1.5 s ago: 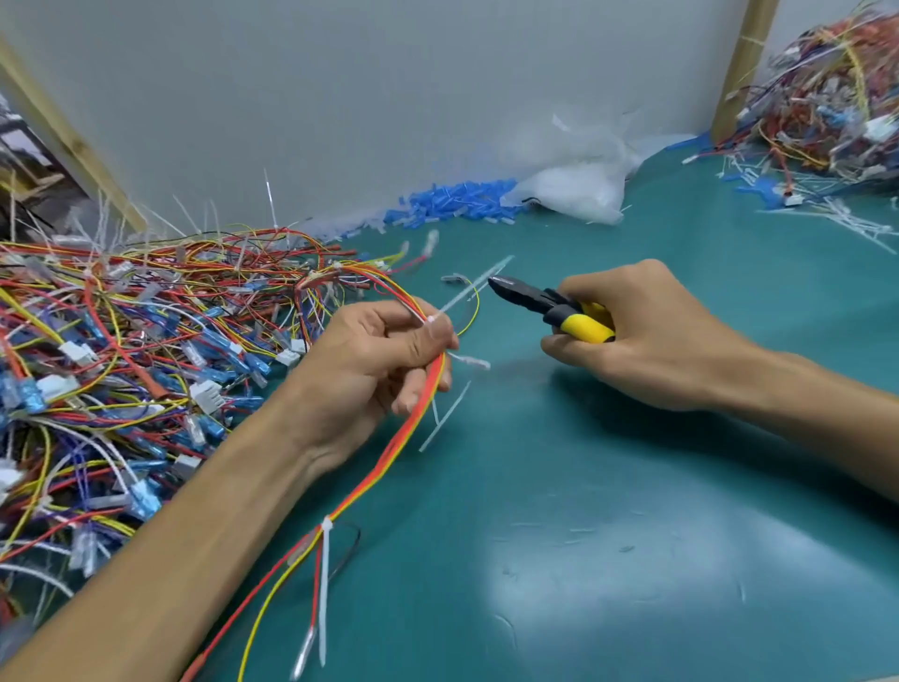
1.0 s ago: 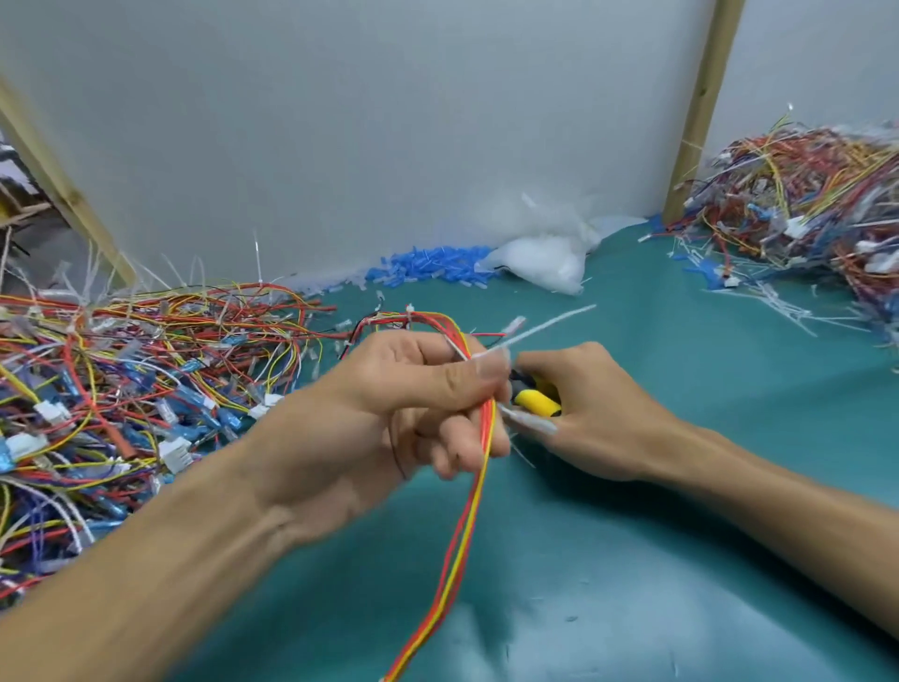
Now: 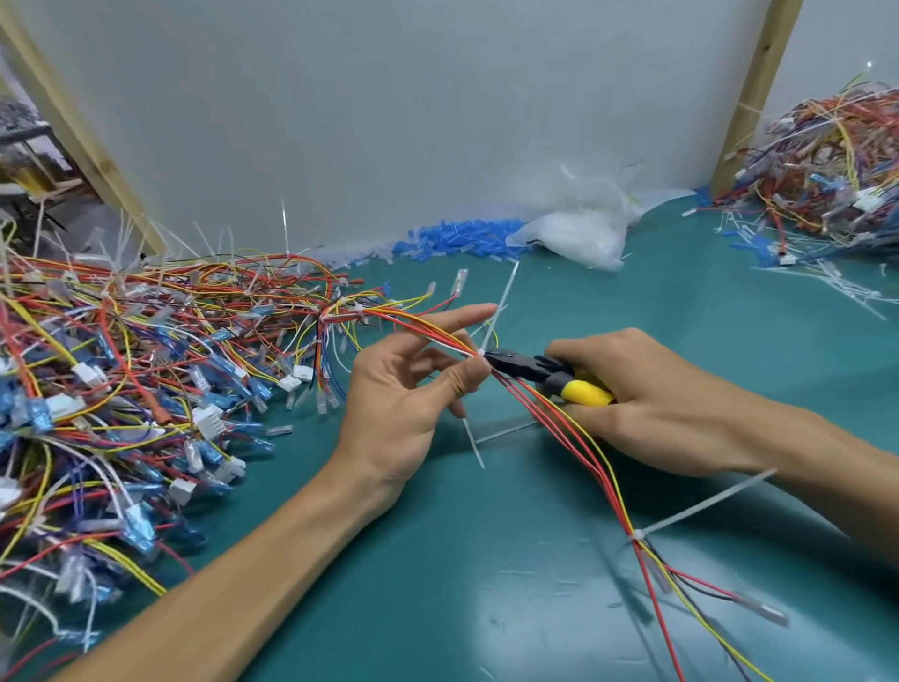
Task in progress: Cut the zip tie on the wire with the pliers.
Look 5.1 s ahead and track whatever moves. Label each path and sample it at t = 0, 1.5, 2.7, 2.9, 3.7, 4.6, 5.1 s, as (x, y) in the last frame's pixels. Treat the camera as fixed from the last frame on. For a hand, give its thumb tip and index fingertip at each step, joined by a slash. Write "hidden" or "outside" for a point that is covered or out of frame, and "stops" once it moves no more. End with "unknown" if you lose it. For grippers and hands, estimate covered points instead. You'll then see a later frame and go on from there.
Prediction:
red and yellow wire harness with zip ties: (492, 368) (509, 372) (507, 389) (508, 383) (510, 382) (518, 385) (520, 387)
left hand: (492, 361)/(491, 311) (508, 359)/(478, 283) (455, 356)/(489, 375) (459, 346)/(482, 403) (461, 346)/(496, 399) stops

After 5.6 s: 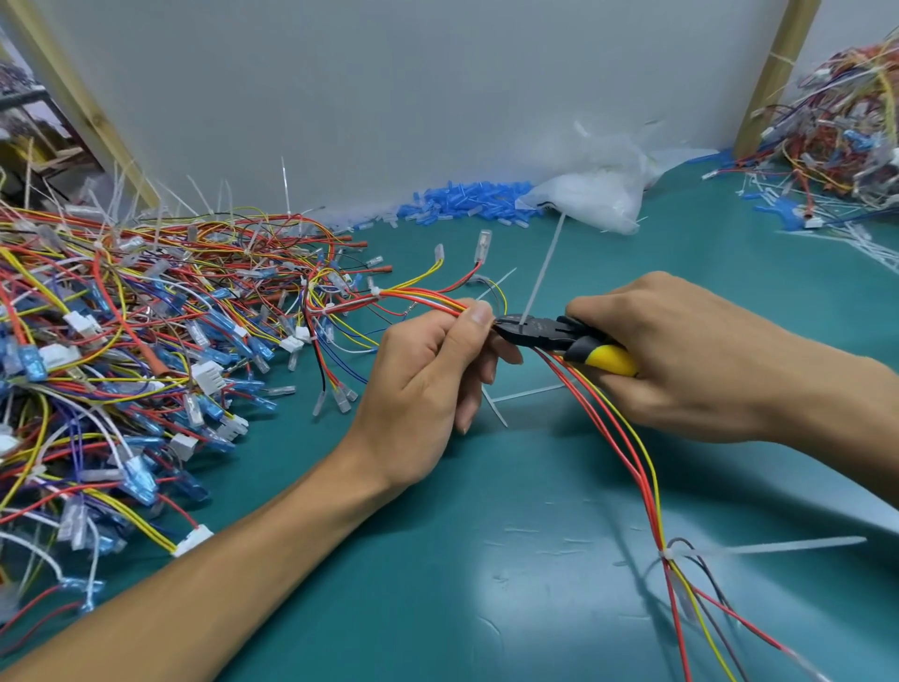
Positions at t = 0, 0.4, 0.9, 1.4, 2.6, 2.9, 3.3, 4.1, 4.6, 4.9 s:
red and yellow wire harness with zip ties: (532, 347) (526, 342) (524, 345) (524, 350) (519, 347) (517, 348) (519, 340) (509, 339) stops
left hand: (475, 302)/(513, 358) (474, 303)/(506, 356) (474, 305)/(508, 355) (472, 308)/(505, 361) (471, 308)/(504, 361) (469, 304)/(505, 361) (474, 308)/(493, 357) stops
right hand: (580, 357)/(621, 362) (563, 355)/(599, 357) (564, 357)/(602, 364) (568, 357)/(615, 367) stops

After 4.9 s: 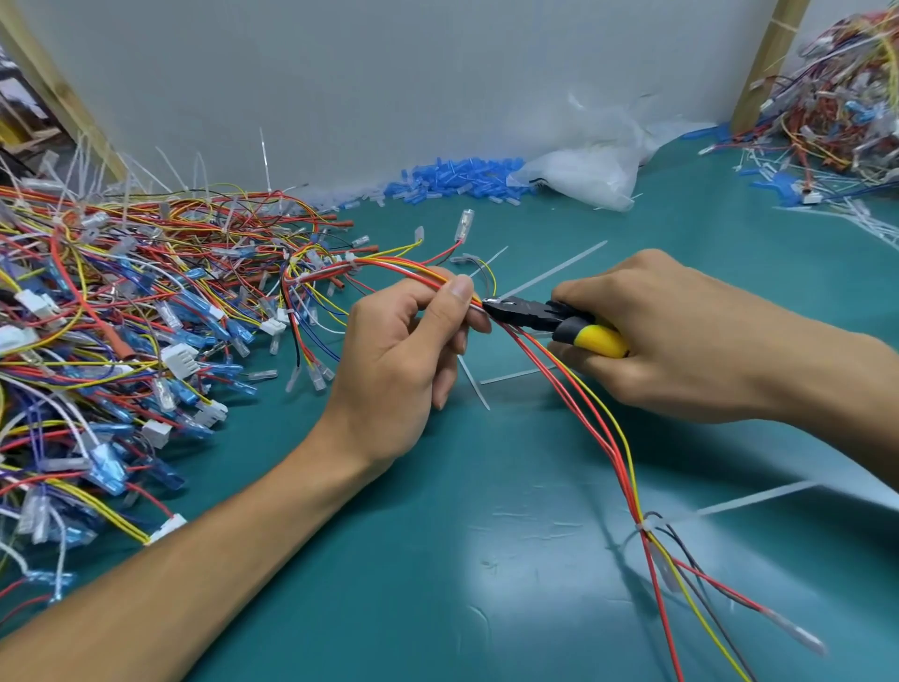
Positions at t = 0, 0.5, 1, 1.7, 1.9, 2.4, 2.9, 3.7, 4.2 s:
left hand: (456, 279)/(479, 331) (461, 282)/(481, 336) (462, 284)/(482, 336) (454, 279)/(470, 328) (460, 283)/(478, 333) (456, 281)/(470, 330) (470, 289)/(477, 337) (530, 334)/(507, 319) (534, 345)/(531, 378)
right hand: (561, 341)/(609, 348) (559, 348)/(618, 354) (563, 354)/(621, 357) (546, 342)/(591, 341) (560, 343)/(619, 347) (566, 334)/(606, 336) (625, 351)/(631, 333) (602, 359)/(613, 348) (607, 361)/(604, 358)

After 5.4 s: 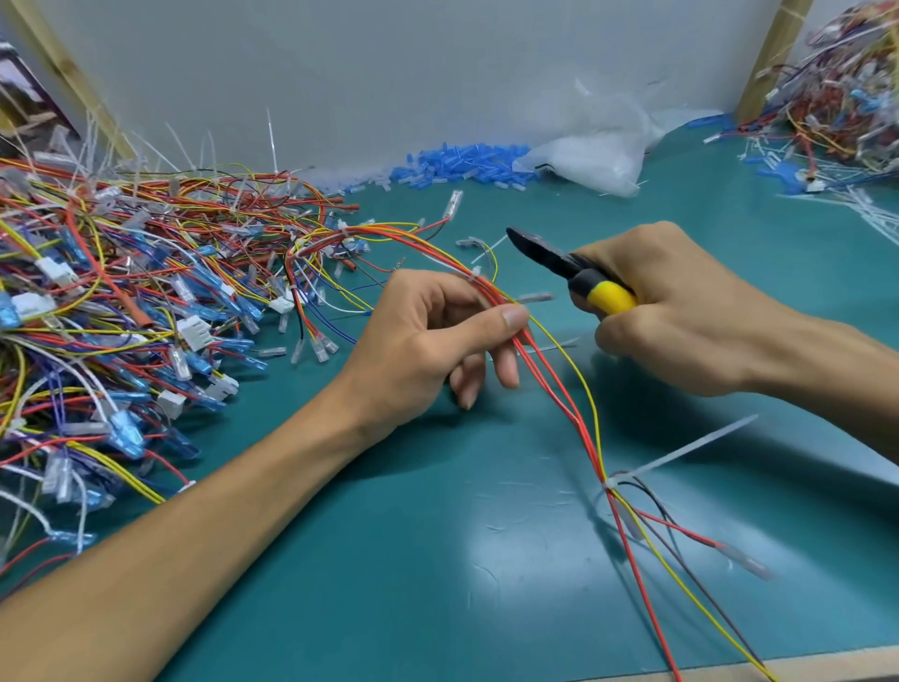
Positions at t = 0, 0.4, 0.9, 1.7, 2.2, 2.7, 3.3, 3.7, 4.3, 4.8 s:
yellow-handled cutting pliers: (579, 277) (587, 262) (571, 297) (592, 316) (568, 343) (576, 287) (568, 293) (563, 299) (572, 294) (576, 288)
red and yellow wire harness with zip ties: (492, 293) (469, 267) (430, 245) (408, 243) (419, 239) (421, 187) (428, 181) (432, 189) (415, 158) (386, 204)
left hand: (512, 313)/(506, 347) (489, 284)/(501, 317) (418, 230)/(433, 258) (399, 228)/(411, 251) (416, 226)/(431, 255) (515, 293)/(528, 311) (510, 303)/(503, 331) (506, 308)/(495, 333) (511, 282)/(491, 282) (501, 291)/(484, 265)
right hand: (617, 325)/(632, 293) (624, 317)/(640, 282) (593, 323)/(611, 320) (622, 316)/(604, 319) (602, 348)/(606, 341) (590, 306)/(613, 313) (590, 304)/(576, 294) (586, 315)/(576, 302) (558, 319)/(608, 311) (575, 309)/(618, 306)

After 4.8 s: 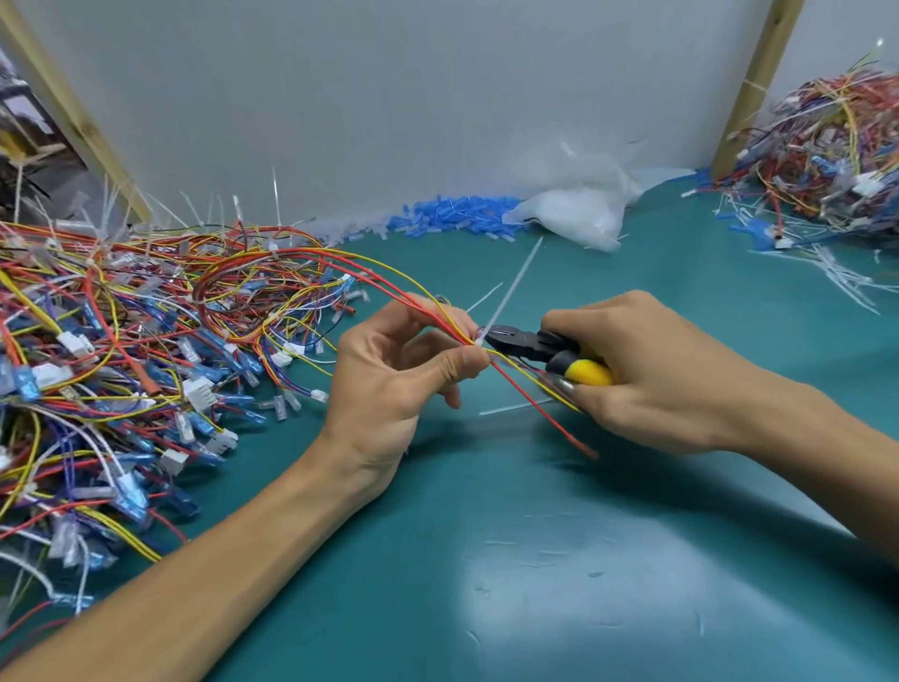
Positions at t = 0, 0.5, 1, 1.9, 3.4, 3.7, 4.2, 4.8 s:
red and yellow wire harness with zip ties: (379, 281) (381, 308) (384, 316) stops
right hand: (554, 373)/(593, 373) (568, 374)/(600, 370) (563, 383)/(598, 384) (561, 377)/(599, 379) (560, 386)/(601, 383) (559, 383)/(602, 381) (561, 384)/(602, 383) (577, 392)/(616, 387)

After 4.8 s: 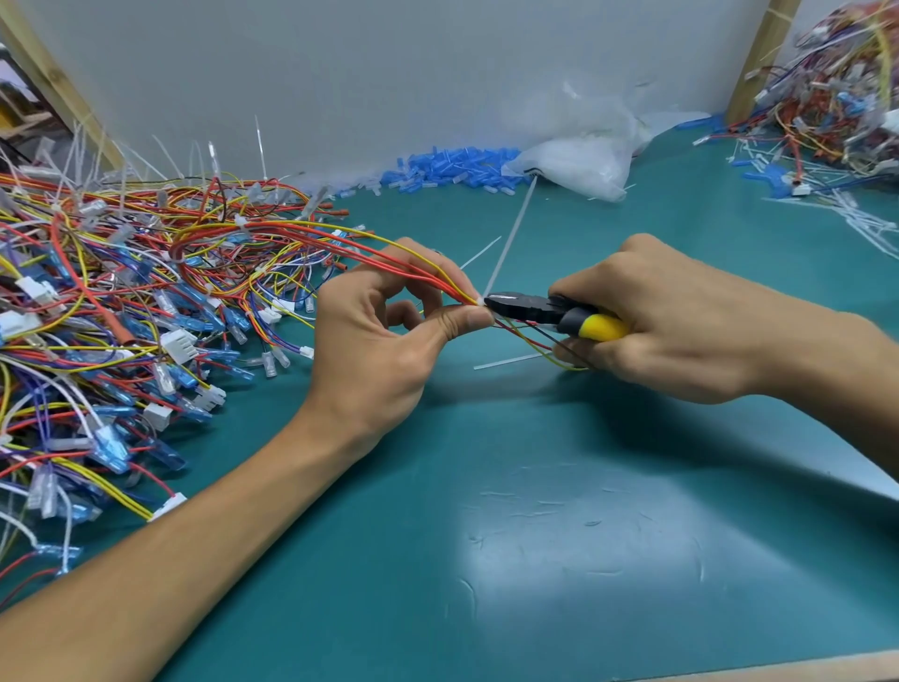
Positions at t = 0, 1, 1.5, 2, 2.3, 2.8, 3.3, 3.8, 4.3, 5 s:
yellow-handled cutting pliers: (565, 316) (563, 321) (560, 327) (551, 329) (553, 328) (549, 313) (549, 311) (549, 311) (545, 320) (559, 329)
red and yellow wire harness with zip ties: (377, 257) (383, 277) (382, 276) (379, 266) (380, 268) (376, 247) (379, 247) (388, 254) (386, 255) (393, 258)
left hand: (490, 304)/(468, 295) (504, 323)/(467, 317) (508, 312)/(471, 295) (509, 319)/(474, 298) (509, 322)/(475, 304) (448, 272)/(470, 303) (446, 279)/(453, 294) (445, 272)/(464, 325) (455, 279)/(473, 329) (464, 284)/(472, 339)
right hand: (578, 341)/(620, 333) (575, 331)/(619, 335) (546, 342)/(610, 345) (573, 353)/(595, 349) (575, 354)/(584, 350) (566, 339)/(591, 328) (560, 334)/(586, 325) (556, 333)/(590, 329) (542, 338)/(579, 339) (587, 347)/(608, 339)

